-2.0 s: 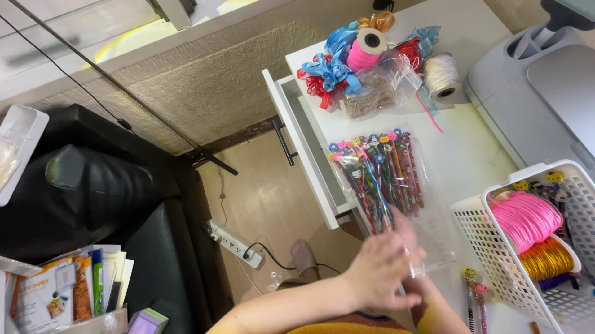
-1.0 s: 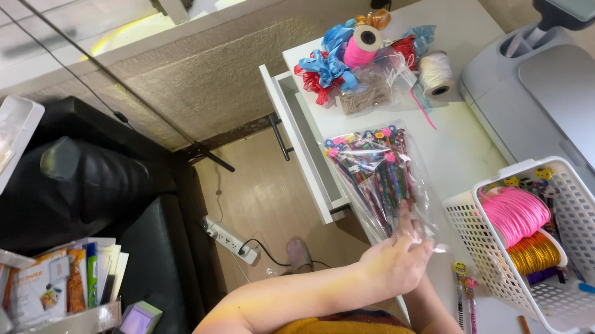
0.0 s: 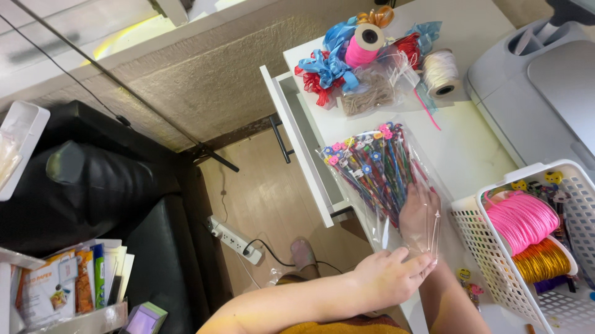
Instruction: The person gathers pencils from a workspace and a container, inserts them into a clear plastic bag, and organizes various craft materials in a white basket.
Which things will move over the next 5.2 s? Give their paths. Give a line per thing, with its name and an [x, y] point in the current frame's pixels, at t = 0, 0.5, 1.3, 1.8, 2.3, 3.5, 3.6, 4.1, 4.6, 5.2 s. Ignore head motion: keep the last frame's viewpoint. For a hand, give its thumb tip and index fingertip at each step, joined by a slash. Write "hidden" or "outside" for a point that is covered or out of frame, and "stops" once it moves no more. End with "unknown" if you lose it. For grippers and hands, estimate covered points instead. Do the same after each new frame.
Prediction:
clear plastic bag of colorful pencils: [383, 188] [383, 189] [381, 193] [380, 195] [376, 196] [373, 197] stops
left hand: [416, 273]/[435, 262] [409, 277]/[426, 268] [400, 275]/[423, 266] [395, 279]/[418, 270] [385, 279]/[407, 271] [383, 282]/[407, 272] [383, 283]/[408, 272] [387, 281]/[409, 271] [394, 287]/[415, 278] [391, 287]/[409, 278]
right hand: [411, 199]/[409, 184] [394, 220]/[395, 212] [380, 235]/[380, 232] [370, 245]/[372, 244] [368, 234]/[374, 217] [357, 227]/[357, 221] [357, 228]/[358, 221] [365, 219]/[369, 215] [381, 228]/[383, 225] [364, 221]/[367, 215]

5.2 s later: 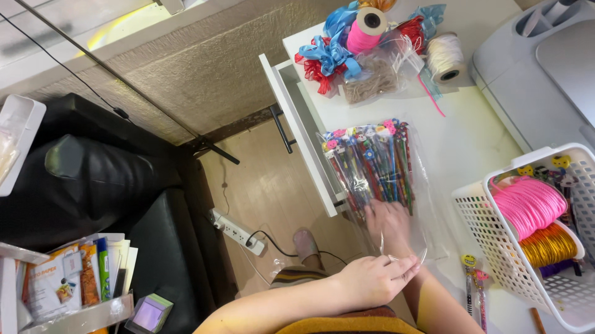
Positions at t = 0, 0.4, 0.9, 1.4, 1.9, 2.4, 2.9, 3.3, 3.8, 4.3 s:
clear plastic bag of colorful pencils: [377, 186] [384, 191] [385, 192] [382, 174] [387, 176] [386, 170] [382, 171] [395, 178] stops
left hand: [398, 274]/[416, 265] [396, 281]/[417, 272] [407, 293]/[429, 279] [393, 263]/[421, 251] [387, 182]/[386, 152] [387, 198]/[391, 162] [393, 213]/[397, 176] [405, 211]/[402, 179] [455, 268]/[462, 233] outside/[537, 309]
right hand: [368, 210]/[372, 204] [390, 224]/[397, 212] [396, 230]/[399, 224] [386, 201]/[394, 187] [391, 209]/[398, 208] [389, 207]/[402, 205] [400, 236]/[402, 216] outside/[505, 323] outside outside

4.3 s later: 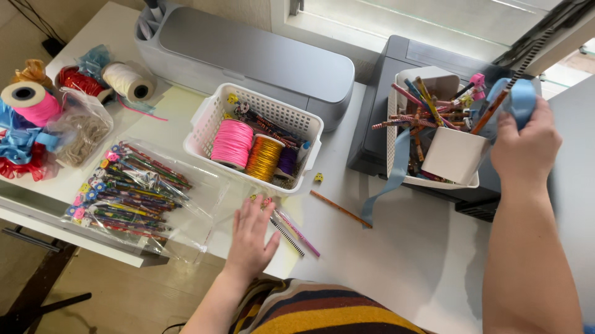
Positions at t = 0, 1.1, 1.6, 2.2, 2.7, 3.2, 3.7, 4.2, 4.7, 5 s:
light blue ribbon spool: [514, 100] [490, 143] [507, 157] stops
large bunch of pencils with eraser toppers: [423, 109] [423, 109] [423, 109] [423, 109] [423, 109] [423, 109] [441, 122] [430, 98] [424, 102] [413, 89]
pair of black striped pencils with wrapped toppers: [516, 74] [480, 91] [497, 131] [494, 111] [488, 122] [533, 82] [511, 113] [502, 114] [492, 117] [488, 132]
left hand: [278, 232]/[272, 204] [320, 231]/[324, 206] [351, 238]/[355, 211] [319, 264]/[325, 243] [319, 257]/[329, 240] [445, 145]/[480, 132] [411, 108]/[438, 98] [416, 99]/[426, 87] [409, 96]/[408, 92] [382, 86]/[383, 87]
right hand: [506, 115]/[520, 99] [482, 165]/[504, 143] [528, 128]/[530, 127] [524, 111]/[517, 102] [509, 141]/[502, 131] [515, 119]/[523, 121] [481, 138]/[481, 141] [478, 137]/[481, 142] [473, 141]/[476, 145] [480, 143]/[484, 150]

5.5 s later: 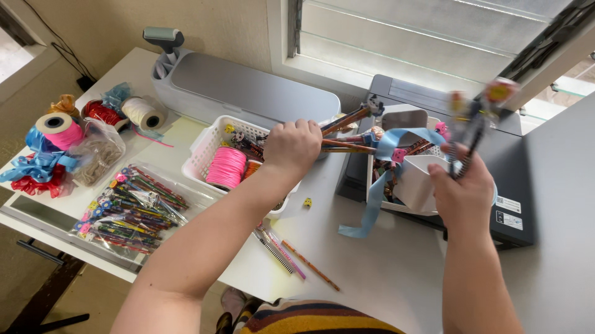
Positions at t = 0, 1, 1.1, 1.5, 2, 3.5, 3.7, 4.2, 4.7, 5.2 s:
large bunch of pencils with eraser toppers: [330, 135] [203, 157] [161, 154] [283, 191] [252, 219] [240, 229] [246, 228] [296, 199] [217, 227] [151, 302]
pair of black striped pencils with wrapped toppers: [472, 130] [451, 128] [457, 174] [326, 168] hidden hidden hidden hidden hidden hidden
small bunch of red and orange pencils: hidden [414, 147] [414, 147] [414, 147] [414, 147] [449, 126] [477, 110] [333, 173] [243, 221] hidden
left hand: [308, 130]/[307, 137] [190, 183]/[179, 166] [183, 183]/[173, 179] [318, 205]/[314, 201] [282, 227]/[281, 220] [270, 241]/[268, 243] [278, 235]/[275, 233] [327, 197]/[327, 192] [269, 235]/[271, 215] [196, 285]/[196, 283]
right hand: [435, 166]/[442, 149] [412, 188]/[410, 174] [442, 218]/[437, 205] [341, 206]/[336, 191] [383, 184]/[383, 170] [468, 124]/[467, 123] [505, 121]/[501, 110] [360, 211]/[360, 204] [269, 266]/[265, 258] [249, 311]/[235, 294]

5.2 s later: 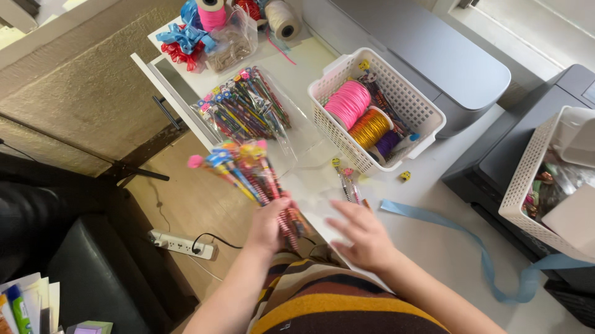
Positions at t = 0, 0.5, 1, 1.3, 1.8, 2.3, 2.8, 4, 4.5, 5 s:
white perforated basket with pink and gold cord spools: [377, 113] [377, 113] [377, 113] [366, 107] [371, 139] [392, 244] [361, 189] stops
large bunch of pencils with eraser toppers: [256, 190] [222, 191] [192, 185] [178, 174] [180, 147] [246, 130] [226, 136] [172, 198] [255, 77] [313, 79]
striped and pink pencil pair with toppers: [348, 183] [347, 186] [342, 154] [356, 99] [337, 144] [358, 253] [400, 142] [308, 82] [324, 82] [334, 77]
orange pencil: [366, 204] [349, 210] [332, 215] hidden hidden hidden hidden [339, 120] hidden hidden
left hand: [292, 196]/[291, 194] [264, 208]/[256, 199] [234, 209]/[226, 198] [219, 203]/[211, 191] [218, 183]/[215, 173] [267, 171]/[267, 165] [255, 173]/[254, 166] [217, 212]/[215, 208] [283, 105]/[274, 92] [335, 96]/[321, 96]
right hand: [333, 242]/[327, 221] [357, 222]/[364, 219] [342, 194]/[337, 188] [347, 142]/[357, 134] [341, 177]/[358, 181] [365, 293]/[372, 295] [410, 183]/[430, 182] [312, 101]/[324, 107] [329, 97]/[337, 102] [338, 89]/[338, 90]

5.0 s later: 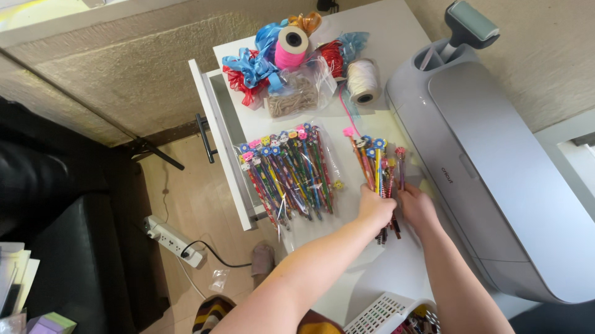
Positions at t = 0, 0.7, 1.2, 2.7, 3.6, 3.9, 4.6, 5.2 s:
white perforated basket with pink and gold cord spools: [395, 317] [395, 317] [395, 317] [395, 317] [395, 317] [395, 317] [395, 317] outside
orange pencil: hidden hidden hidden [359, 201] [381, 213] [394, 197] [408, 192] [408, 192]
small yellow eraser topper: [337, 186] [337, 186] hidden [342, 189] [362, 165] [391, 155] [382, 163] [382, 163]
left hand: [396, 203]/[379, 191] [389, 193]/[355, 171] [349, 181]/[344, 181] [340, 197]/[344, 181] [351, 193]/[341, 165] [339, 273]/[356, 243] [337, 287]/[341, 265] outside
right hand: [400, 191]/[398, 186] [388, 181]/[390, 181] [382, 188]/[397, 192] [363, 208]/[357, 195] [374, 193]/[369, 182] [387, 188]/[387, 179] [438, 201]/[436, 190] outside

